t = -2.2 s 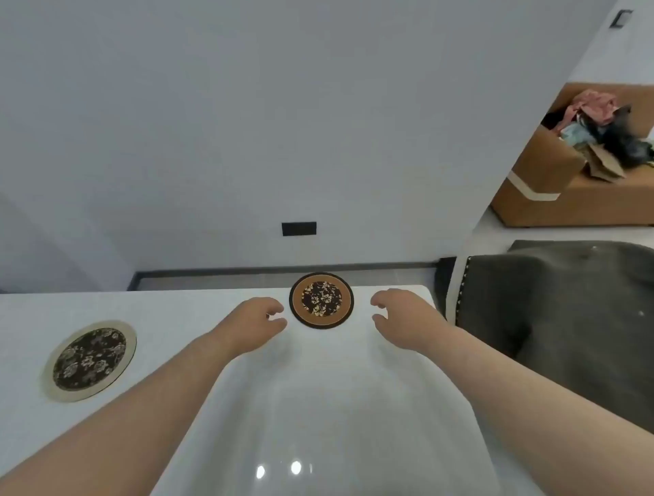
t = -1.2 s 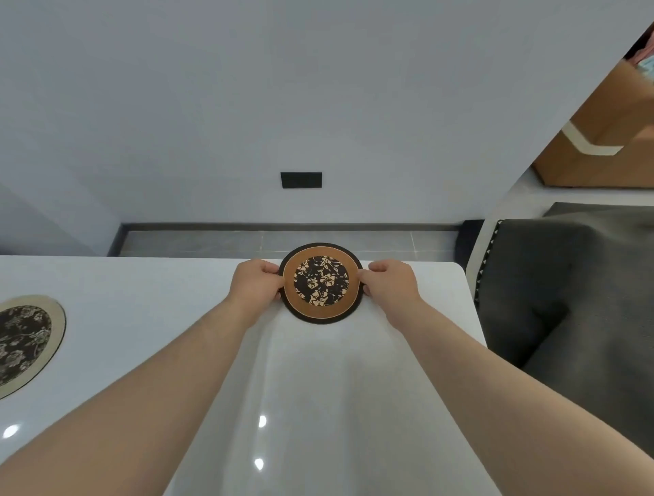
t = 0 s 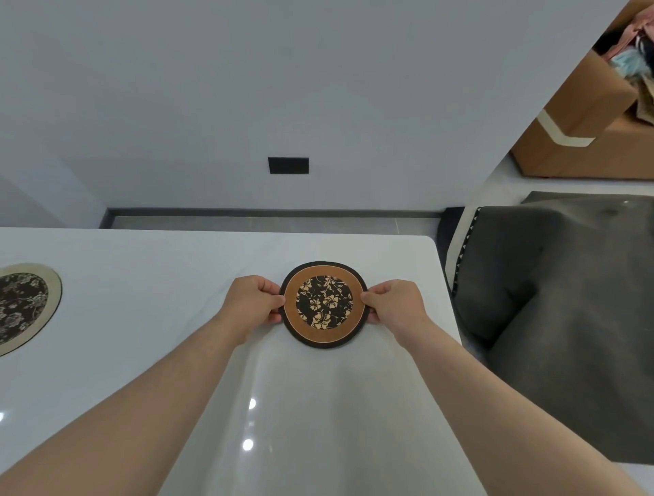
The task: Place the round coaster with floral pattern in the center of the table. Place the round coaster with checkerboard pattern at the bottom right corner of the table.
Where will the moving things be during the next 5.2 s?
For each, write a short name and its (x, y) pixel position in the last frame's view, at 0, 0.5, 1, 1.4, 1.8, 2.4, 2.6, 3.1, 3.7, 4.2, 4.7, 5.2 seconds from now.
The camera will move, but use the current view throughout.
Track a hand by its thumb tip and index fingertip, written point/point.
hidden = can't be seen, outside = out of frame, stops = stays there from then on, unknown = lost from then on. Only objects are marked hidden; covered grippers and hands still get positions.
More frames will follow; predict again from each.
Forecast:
orange coaster with black floral center: (324, 304) (319, 311) (315, 325) (314, 326) (313, 331) (313, 326) stops
left hand: (281, 301)/(279, 297) (274, 307)/(274, 304) (271, 323)/(269, 319) (284, 356)/(263, 291) (290, 365)/(268, 296) (289, 358)/(268, 294) (288, 357)/(269, 294) (285, 358)/(270, 299) (243, 318)/(244, 292) (196, 376)/(210, 319) outside/(181, 433) outside
right hand: (363, 295)/(365, 297) (359, 306)/(361, 310) (356, 318)/(362, 324) (339, 350)/(358, 292) (334, 364)/(355, 298) (333, 358)/(355, 295) (334, 357)/(355, 295) (337, 351)/(356, 296) (365, 320)/(366, 303) (372, 393)/(379, 345) outside/(432, 468) outside

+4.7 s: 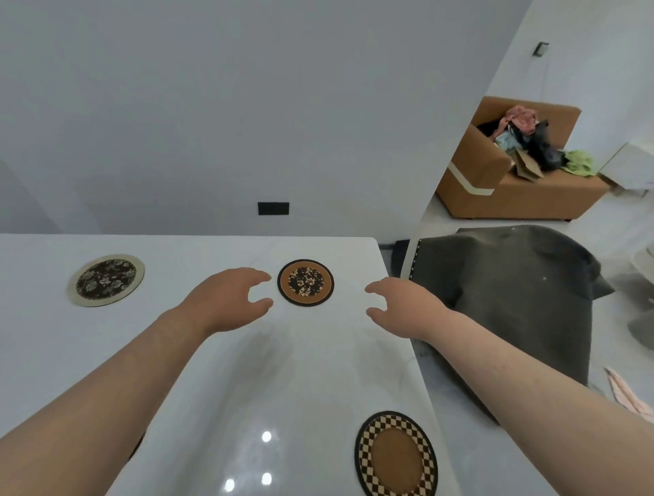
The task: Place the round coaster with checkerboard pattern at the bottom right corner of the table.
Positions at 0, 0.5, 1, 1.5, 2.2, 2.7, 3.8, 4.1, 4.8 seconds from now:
round checkerboard coaster: (396, 459) (396, 459) (396, 459) (399, 460) (383, 459) (334, 446) (319, 443) (320, 440) (320, 436)
left hand: (272, 295)/(270, 269) (317, 365)/(307, 331) (374, 458)/(357, 420) (380, 469)/(382, 459) (351, 473)/(355, 451) (296, 454)/(298, 435) (304, 484)/(278, 413) (303, 479)/(278, 410) (306, 475)/(279, 407)
right hand: (368, 305)/(367, 283) (416, 351)/(406, 321) (439, 438)/(431, 416) (440, 453)/(444, 449) (421, 445)/(422, 441) (373, 434)/(376, 432) (350, 471)/(353, 404) (350, 465)/(353, 402) (351, 459)/(352, 399)

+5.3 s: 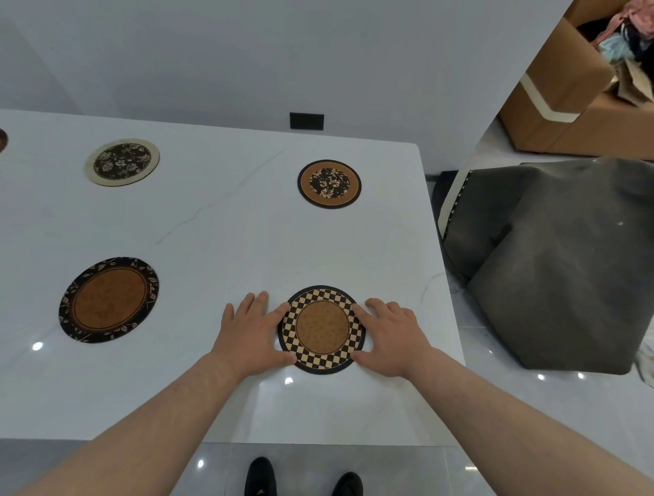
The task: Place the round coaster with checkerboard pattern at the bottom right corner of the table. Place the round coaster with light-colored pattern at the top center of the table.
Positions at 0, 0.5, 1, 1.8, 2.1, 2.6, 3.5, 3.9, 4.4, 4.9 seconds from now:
left hand: (297, 355)/(287, 298) (272, 328)/(264, 293) (236, 294)/(232, 261) (49, 354)/(77, 314) outside outside outside outside outside outside
right hand: (351, 350)/(354, 301) (361, 316)/(364, 286) (391, 280)/(383, 256) (348, 279)/(338, 241) (236, 316)/(237, 269) outside (43, 213)/(69, 194) (64, 171)/(87, 160) (76, 156)/(99, 150) (111, 152)/(130, 150)

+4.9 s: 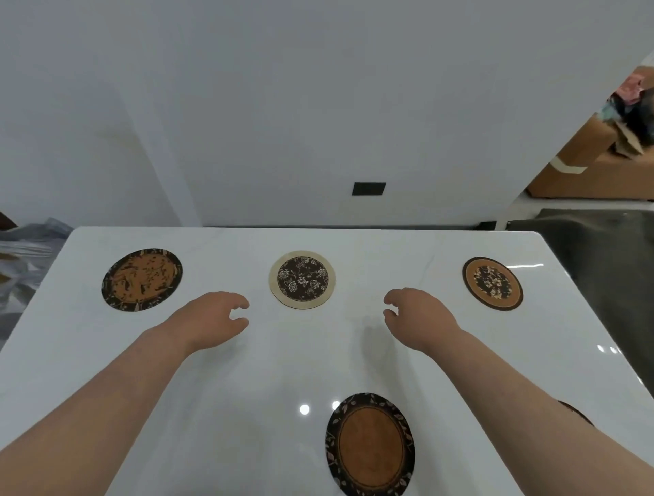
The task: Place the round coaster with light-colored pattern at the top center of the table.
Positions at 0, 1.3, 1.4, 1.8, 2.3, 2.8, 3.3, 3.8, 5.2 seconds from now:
cream-rimmed floral coaster: (302, 279) (302, 279) (304, 285) (323, 281) (340, 283) stops
left hand: (246, 317)/(248, 302) (271, 281)/(272, 272) (272, 285)/(277, 277) (294, 276)/(295, 270) (311, 279)/(312, 274) (329, 301)/(308, 260) (327, 304)/(310, 265) (328, 303)/(309, 265) (323, 298)/(308, 268)
right hand: (388, 305)/(385, 295) (335, 276)/(335, 274) (335, 280)/(335, 278) (356, 278)/(354, 278) (372, 279)/(370, 285) (360, 302)/(371, 262) (361, 302)/(367, 264) (360, 300)/(367, 264) (360, 296)/(368, 267)

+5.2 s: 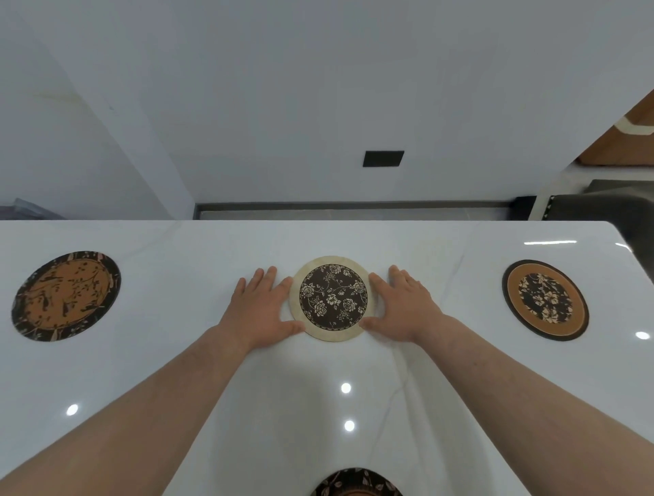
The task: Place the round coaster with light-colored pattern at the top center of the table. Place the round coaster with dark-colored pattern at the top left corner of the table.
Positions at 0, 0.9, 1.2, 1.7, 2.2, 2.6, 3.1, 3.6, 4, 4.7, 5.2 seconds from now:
left hand: (306, 322)/(289, 275) (237, 321)/(242, 292) (211, 345)/(223, 301) (61, 430)/(100, 351) outside unknown
right hand: (359, 320)/(373, 274) (371, 323)/(371, 297) (378, 353)/(373, 312) (357, 428)/(347, 367) outside unknown

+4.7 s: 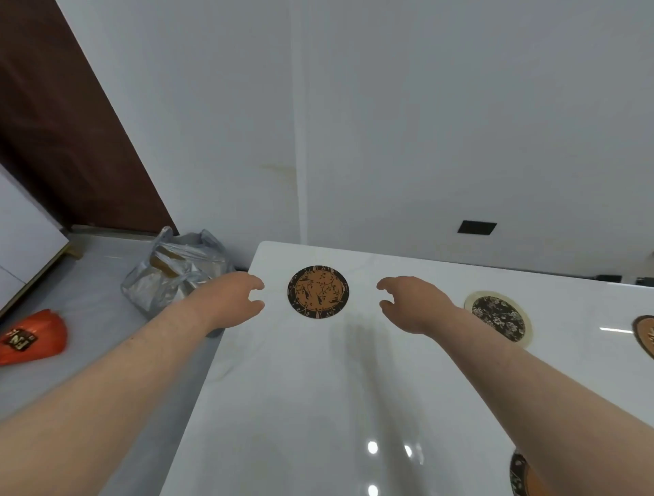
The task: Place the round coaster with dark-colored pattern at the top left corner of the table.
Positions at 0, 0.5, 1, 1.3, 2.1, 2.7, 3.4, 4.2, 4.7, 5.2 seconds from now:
left hand: (262, 299)/(262, 280) (282, 288)/(282, 276) (290, 283)/(294, 278) (296, 286)/(298, 280) (301, 323)/(290, 280) (301, 315)/(290, 279) (303, 314)/(294, 280) (304, 312)/(294, 280) (308, 314)/(300, 278) (310, 315)/(301, 278)
right hand: (385, 297)/(379, 280) (363, 291)/(363, 283) (349, 293)/(352, 303) (345, 290)/(347, 294) (332, 323)/(351, 290) (332, 317)/(349, 298) (333, 317)/(350, 296) (331, 317)/(350, 292) (338, 315)/(349, 294) (336, 313)/(348, 290)

